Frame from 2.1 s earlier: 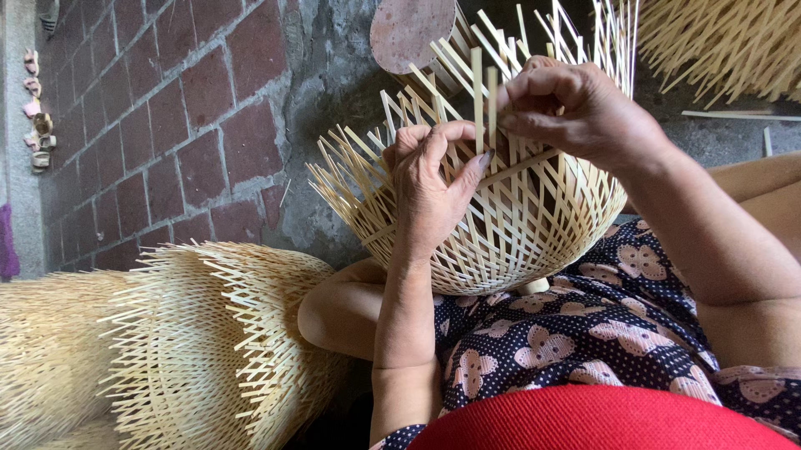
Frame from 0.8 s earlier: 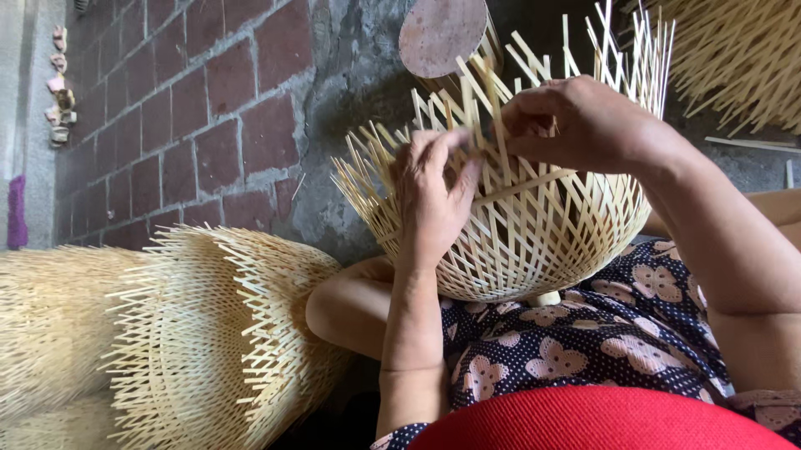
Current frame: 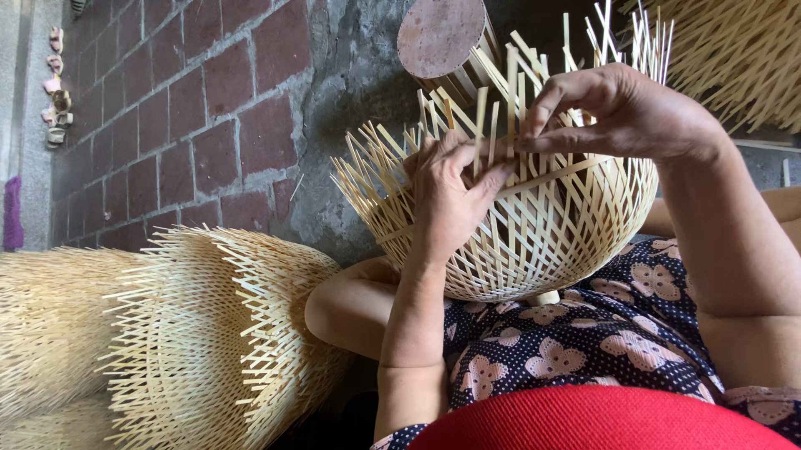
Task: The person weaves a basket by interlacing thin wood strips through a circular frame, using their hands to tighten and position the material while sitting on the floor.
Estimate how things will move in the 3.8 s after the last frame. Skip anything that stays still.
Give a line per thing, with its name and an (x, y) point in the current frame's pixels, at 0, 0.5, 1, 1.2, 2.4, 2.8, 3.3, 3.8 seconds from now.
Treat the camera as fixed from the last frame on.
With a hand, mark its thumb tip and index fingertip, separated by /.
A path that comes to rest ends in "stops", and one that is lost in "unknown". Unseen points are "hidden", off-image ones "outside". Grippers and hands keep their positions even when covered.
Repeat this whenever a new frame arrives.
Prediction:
left hand: (512, 172)/(498, 155) (513, 171)/(497, 158) (498, 170)/(491, 157) (499, 180)/(493, 164) (470, 153)/(445, 124) (479, 168)/(455, 140) (481, 176)/(463, 170) (484, 178)/(461, 163)
right hand: (537, 151)/(526, 144) (504, 142)/(503, 136) (498, 147)/(488, 116) (489, 162)/(477, 131) (496, 149)/(495, 136) (499, 158)/(508, 150) (494, 150)/(490, 145) (475, 158)/(469, 149)

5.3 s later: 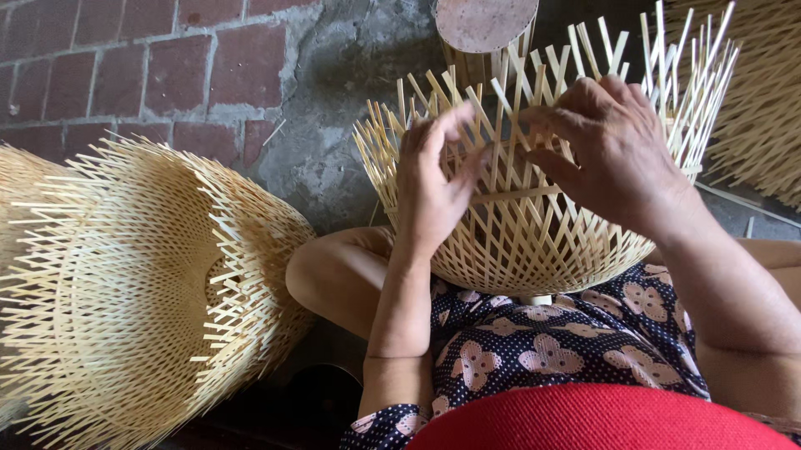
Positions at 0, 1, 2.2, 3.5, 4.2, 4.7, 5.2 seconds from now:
left hand: (492, 148)/(467, 107) (511, 173)/(500, 162) (362, 168)/(394, 160) (505, 170)/(491, 134) (518, 185)/(503, 183) (518, 183)/(510, 146) (524, 187)/(515, 177)
right hand: (534, 159)/(534, 126) (510, 150)/(528, 143) (726, 112)/(694, 93) (555, 163)/(549, 156) (545, 147)/(542, 139) (569, 190)/(556, 175) (530, 159)/(529, 129)

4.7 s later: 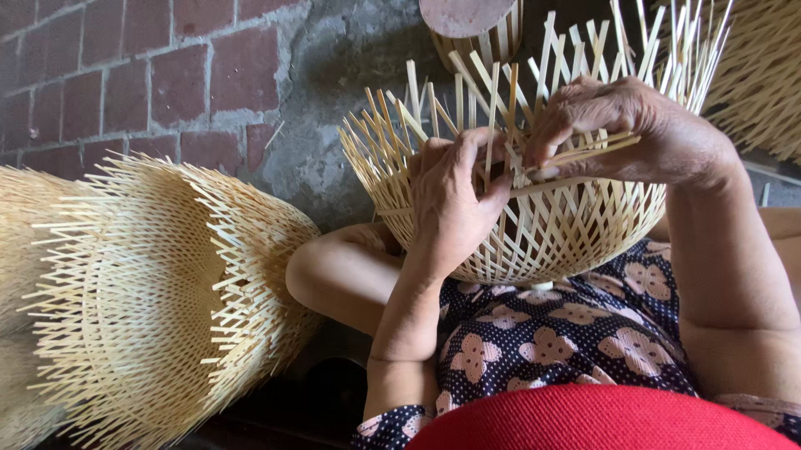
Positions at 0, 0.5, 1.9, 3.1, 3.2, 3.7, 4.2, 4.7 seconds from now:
partly woven bamboo basket with hoop: (523, 172) (527, 171) (519, 163) (520, 168) (515, 168) (518, 160) (512, 158) (518, 151)
left hand: (504, 173)/(491, 137) (508, 180)/(496, 171) (517, 167)/(496, 132) (496, 169)/(502, 170) (508, 168)/(491, 148) (493, 169)/(492, 162) (481, 173)/(464, 153) (485, 261)/(462, 198)
right hand: (552, 182)/(537, 167) (513, 150)/(510, 118) (584, 195)/(594, 159) (488, 151)/(496, 124) (504, 149)/(500, 132) (488, 154)/(497, 121) (515, 155)/(526, 123) (513, 235)/(513, 226)

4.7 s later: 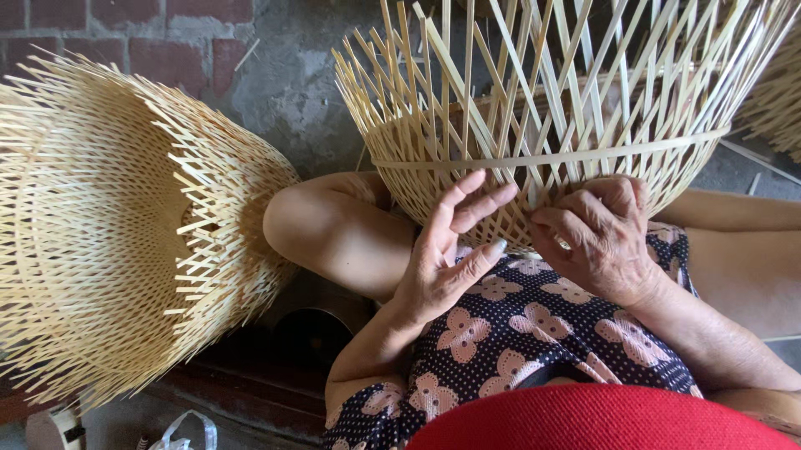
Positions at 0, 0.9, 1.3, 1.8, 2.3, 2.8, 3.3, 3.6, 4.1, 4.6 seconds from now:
partly woven bamboo basket with hoop: (548, 125) (544, 135) (534, 119) (536, 131) (549, 126) (542, 141) (540, 136) (539, 136) (540, 142) (563, 116)
left hand: (497, 249)/(479, 173) (436, 192)/(430, 164) (341, 127)/(381, 111) (341, 123)/(364, 111) (480, 149)/(469, 126) (496, 115)/(472, 74) (510, 138)/(488, 109) (516, 139)/(499, 124) (549, 128)/(530, 83) (503, 143)/(493, 117)
right hand: (526, 219)/(531, 211) (599, 216)/(617, 204) (794, 71)/(774, 26) (723, 69)/(688, 49) (787, 79)/(763, 84) (545, 120)/(548, 92) (518, 140)/(529, 71) (525, 128)/(549, 96) (584, 140)/(587, 128) (537, 105)/(542, 82)

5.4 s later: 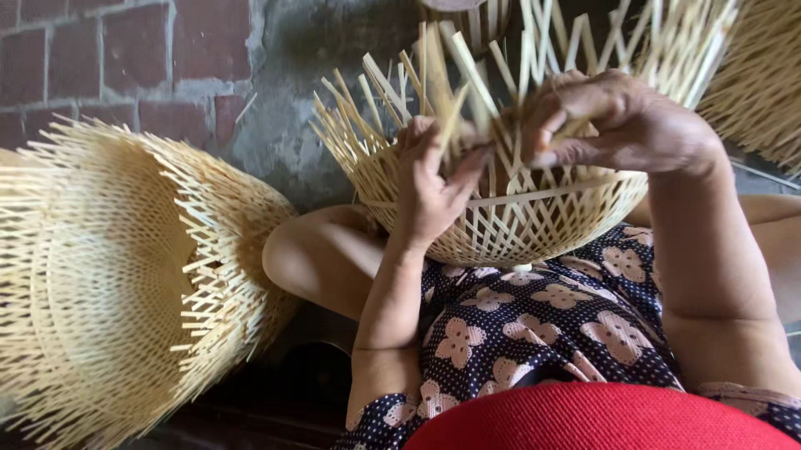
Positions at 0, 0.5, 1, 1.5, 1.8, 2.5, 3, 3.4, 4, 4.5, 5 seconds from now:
left hand: (482, 152)/(453, 130) (490, 146)/(484, 135) (486, 148)/(424, 115) (481, 208)/(409, 127) (472, 189)/(401, 123) (451, 185)/(391, 128) (445, 183)/(391, 130) (456, 179)/(397, 124) (486, 140)/(457, 91) (495, 128)/(481, 111) (504, 133)/(489, 123)
right hand: (554, 159)/(543, 161) (573, 140)/(587, 124) (587, 195)/(647, 115) (625, 177)/(681, 56) (613, 155)/(661, 54) (597, 153)/(634, 88) (593, 143)/(636, 88) (629, 121)/(653, 73) (533, 127)/(534, 91) (535, 116)/(530, 107) (530, 119)/(528, 94)

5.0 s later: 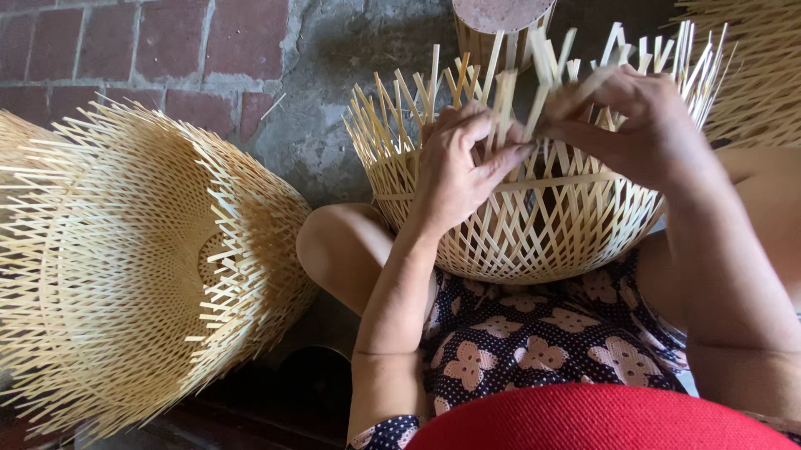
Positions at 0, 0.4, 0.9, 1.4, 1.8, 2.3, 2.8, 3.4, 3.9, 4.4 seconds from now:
partly woven bamboo basket with hoop: (526, 172) (527, 170) (529, 169) (529, 171) (528, 170) (521, 169) (523, 167) (514, 163) (519, 160) (526, 154)
left hand: (526, 149)/(513, 139) (523, 145)/(516, 130) (509, 164)/(504, 150) (506, 154)/(496, 145) (501, 154)/(497, 134) (484, 139)/(467, 109) (487, 157)/(480, 153) (452, 155)/(437, 137) (488, 251)/(465, 197) (484, 220)/(462, 185)
right hand: (559, 139)/(560, 115) (528, 112)/(534, 108) (518, 138)/(518, 118) (524, 128)/(522, 93) (505, 148)/(512, 126) (511, 138)/(527, 113) (509, 133)/(525, 114) (542, 175)/(558, 138) (504, 225)/(504, 218) (514, 229)/(519, 222)

